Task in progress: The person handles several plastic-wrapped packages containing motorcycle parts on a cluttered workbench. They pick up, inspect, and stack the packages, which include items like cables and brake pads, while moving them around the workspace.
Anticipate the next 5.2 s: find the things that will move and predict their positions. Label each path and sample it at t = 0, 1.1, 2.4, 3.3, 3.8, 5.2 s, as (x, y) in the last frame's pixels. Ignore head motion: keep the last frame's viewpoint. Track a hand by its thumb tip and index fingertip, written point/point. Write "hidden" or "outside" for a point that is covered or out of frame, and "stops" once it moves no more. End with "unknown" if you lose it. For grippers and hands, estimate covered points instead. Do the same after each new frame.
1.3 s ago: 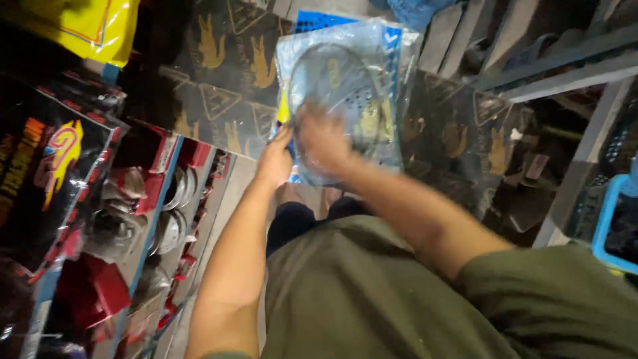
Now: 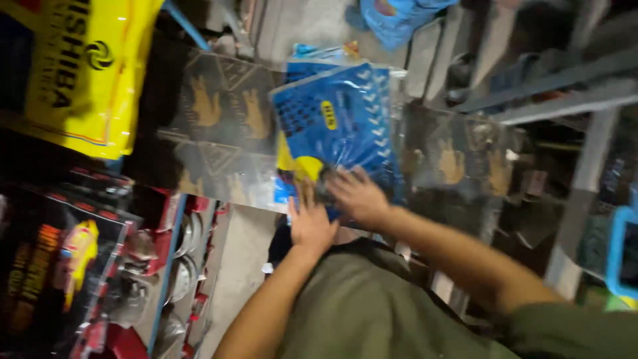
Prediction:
blue STR parts package: (334, 135) (349, 173) (332, 157) (273, 157) (124, 289) outside
dark wiping cloth: (333, 187) hidden (341, 207) (351, 221) hidden hidden
left hand: (342, 222)/(317, 192) (327, 227)/(321, 204) (306, 202)/(301, 190) (251, 202)/(246, 198) outside outside
right hand: (340, 200)/(327, 180) (331, 255)/(320, 246) (338, 220)/(329, 196) (369, 213)/(371, 191) (249, 284)/(239, 268) outside

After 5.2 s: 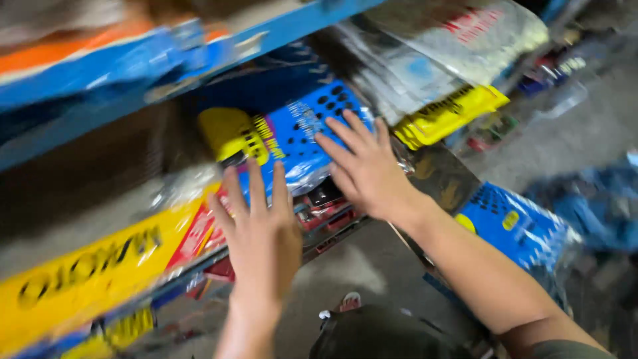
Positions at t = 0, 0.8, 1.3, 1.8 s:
blue STR parts package: (512, 229) (444, 181) (464, 240) (469, 233)
dark wiping cloth: hidden (493, 222) (523, 184) (468, 181)
left hand: (296, 201)/(284, 167) (426, 197)/(411, 175) (467, 248)/(450, 234) (462, 248)/(452, 238)
right hand: (335, 168)/(322, 141) (488, 243)/(485, 226) (490, 204)/(509, 181) (472, 201)/(475, 176)

